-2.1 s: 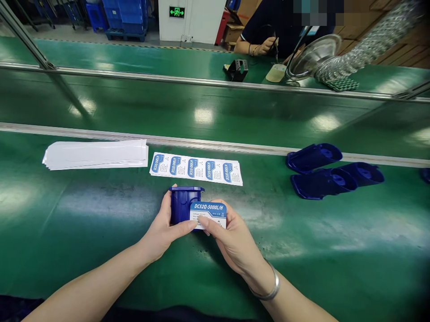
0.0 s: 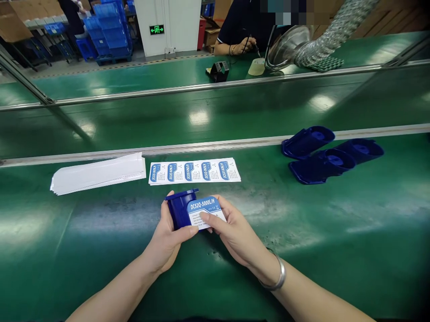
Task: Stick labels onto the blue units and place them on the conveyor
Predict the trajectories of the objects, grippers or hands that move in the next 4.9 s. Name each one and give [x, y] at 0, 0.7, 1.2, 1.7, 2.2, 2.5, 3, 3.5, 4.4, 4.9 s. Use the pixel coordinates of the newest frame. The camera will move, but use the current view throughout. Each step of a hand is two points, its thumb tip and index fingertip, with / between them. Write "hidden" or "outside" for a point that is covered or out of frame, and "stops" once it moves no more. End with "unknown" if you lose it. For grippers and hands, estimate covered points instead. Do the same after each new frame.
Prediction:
blue plastic unit: [181, 208] [179, 210] [186, 220] [189, 224] [200, 230] [202, 225] [202, 224] [201, 223] [200, 227] [195, 236]
blue and white label: [206, 212] [200, 218] [198, 231] [193, 234] [198, 236] [199, 230] [199, 228] [198, 227] [195, 232] [189, 244]
left hand: [198, 224]/[176, 193] [186, 214]/[184, 199] [188, 231]/[185, 206] [177, 224]/[188, 212] [187, 213]/[216, 228] [187, 209]/[210, 221] [201, 226]/[202, 210] [190, 211]/[199, 203] [214, 249]/[201, 207] [193, 217]/[198, 214]
right hand: [202, 211]/[204, 208] [212, 210]/[220, 223] [213, 213]/[227, 235] [213, 210]/[203, 206] [216, 204]/[196, 195] [216, 209]/[203, 191] [211, 202]/[208, 188] [213, 211]/[205, 190] [212, 221]/[200, 201] [207, 237]/[195, 210]

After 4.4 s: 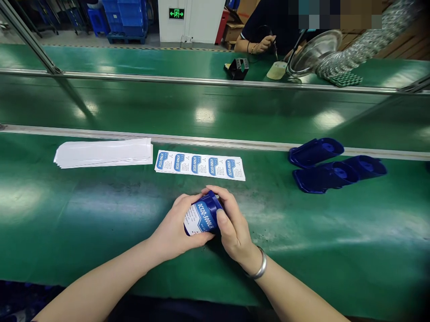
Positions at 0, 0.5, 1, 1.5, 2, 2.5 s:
blue plastic unit: [204, 215] [200, 221] [201, 213] [196, 223] [198, 212] [199, 211]
blue and white label: [198, 218] [193, 228] [194, 215] [188, 228] [192, 215] [193, 213]
left hand: [214, 236]/[206, 196] [200, 204]/[203, 203] [214, 232]/[202, 195] [200, 204]/[201, 203] [211, 226]/[201, 198] [212, 227]/[201, 198]
right hand: [219, 209]/[208, 190] [213, 223]/[204, 197] [214, 209]/[206, 188] [204, 231]/[198, 201] [211, 214]/[204, 191] [213, 205]/[204, 189]

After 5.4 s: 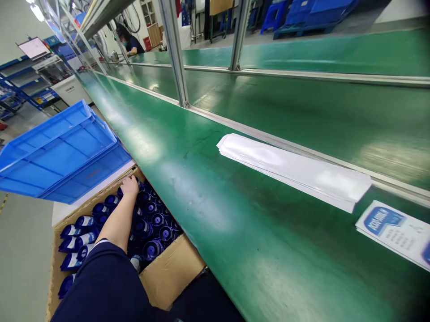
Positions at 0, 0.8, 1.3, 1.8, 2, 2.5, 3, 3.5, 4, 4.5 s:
strip of blue and white labels: [402, 236] [402, 236] [402, 236] [422, 251] [424, 250] [429, 251] outside [397, 281] [354, 272] outside

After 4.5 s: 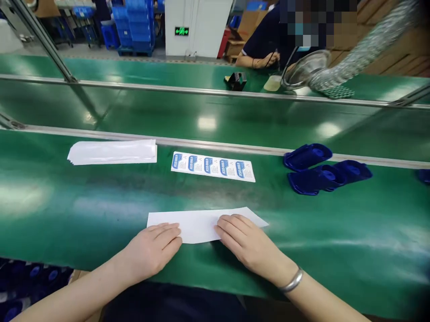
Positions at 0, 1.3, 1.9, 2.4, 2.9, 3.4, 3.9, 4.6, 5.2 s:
strip of blue and white labels: [203, 225] [205, 227] [211, 226] [208, 225] [201, 222] [195, 218] [192, 212] [195, 212] [196, 210]
left hand: [174, 241]/[182, 239] [176, 233]/[174, 242] [177, 223]/[175, 235] [166, 224]/[163, 234] [165, 219]/[162, 227] [166, 219]/[162, 226] [165, 213]/[159, 220] [165, 211]/[159, 216] [164, 211]/[159, 215]
right hand: [225, 234]/[214, 230] [200, 234]/[201, 241] [200, 226]/[203, 234] [199, 225]/[203, 234] [218, 231]/[221, 236] [221, 223]/[227, 229] [219, 218]/[224, 223] [233, 218]/[238, 222] [233, 213]/[236, 215]

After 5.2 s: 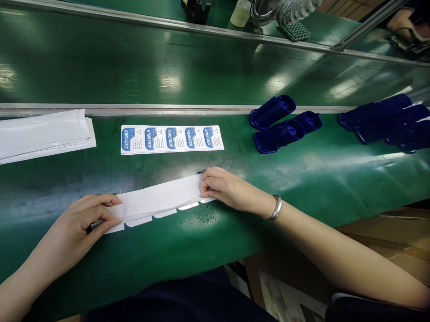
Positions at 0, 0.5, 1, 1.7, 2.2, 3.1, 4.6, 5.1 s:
strip of blue and white labels: [162, 199] [162, 200] [161, 199] [161, 198] [179, 191] [189, 184] [182, 170] [182, 170]
blue plastic unit: [278, 137] [278, 137] [278, 137] [278, 137] [278, 137] [278, 137] [153, 174] [147, 187]
blue and white label: hidden hidden hidden hidden hidden [158, 200] [164, 205] [171, 203]
left hand: [116, 222]/[113, 225] [117, 212]/[104, 223] [114, 204]/[105, 213] [106, 204]/[108, 193] [119, 222]/[106, 169] [136, 211]/[115, 161] [124, 170]/[153, 164] [133, 195]/[130, 166]
right hand: [202, 194]/[205, 197] [200, 183]/[210, 189] [200, 176]/[207, 183] [194, 175]/[204, 178] [216, 176]/[224, 182] [164, 204]/[163, 209] unknown

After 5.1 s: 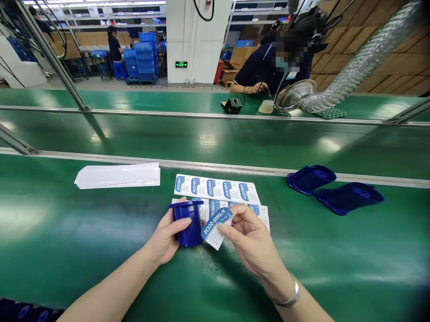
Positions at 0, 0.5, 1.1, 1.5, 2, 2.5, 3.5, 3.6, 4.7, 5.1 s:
blue and white label: [217, 227] [223, 233] [218, 237] [217, 232] stops
left hand: [189, 217]/[185, 198] [193, 218]/[184, 198] [194, 219]/[181, 193] [193, 221]/[182, 194] [193, 222]/[185, 196] [194, 222]/[184, 196] [194, 221]/[186, 196] [193, 220]/[186, 196] [203, 231]/[185, 195] [201, 230]/[187, 198]
right hand: [220, 226]/[227, 219] [219, 230]/[229, 231] [212, 236]/[220, 236] [208, 233]/[215, 234] [207, 231]/[213, 229] [208, 231]/[213, 230] [207, 230]/[214, 231] [208, 230]/[214, 231] [208, 230]/[211, 225] [208, 229]/[210, 226]

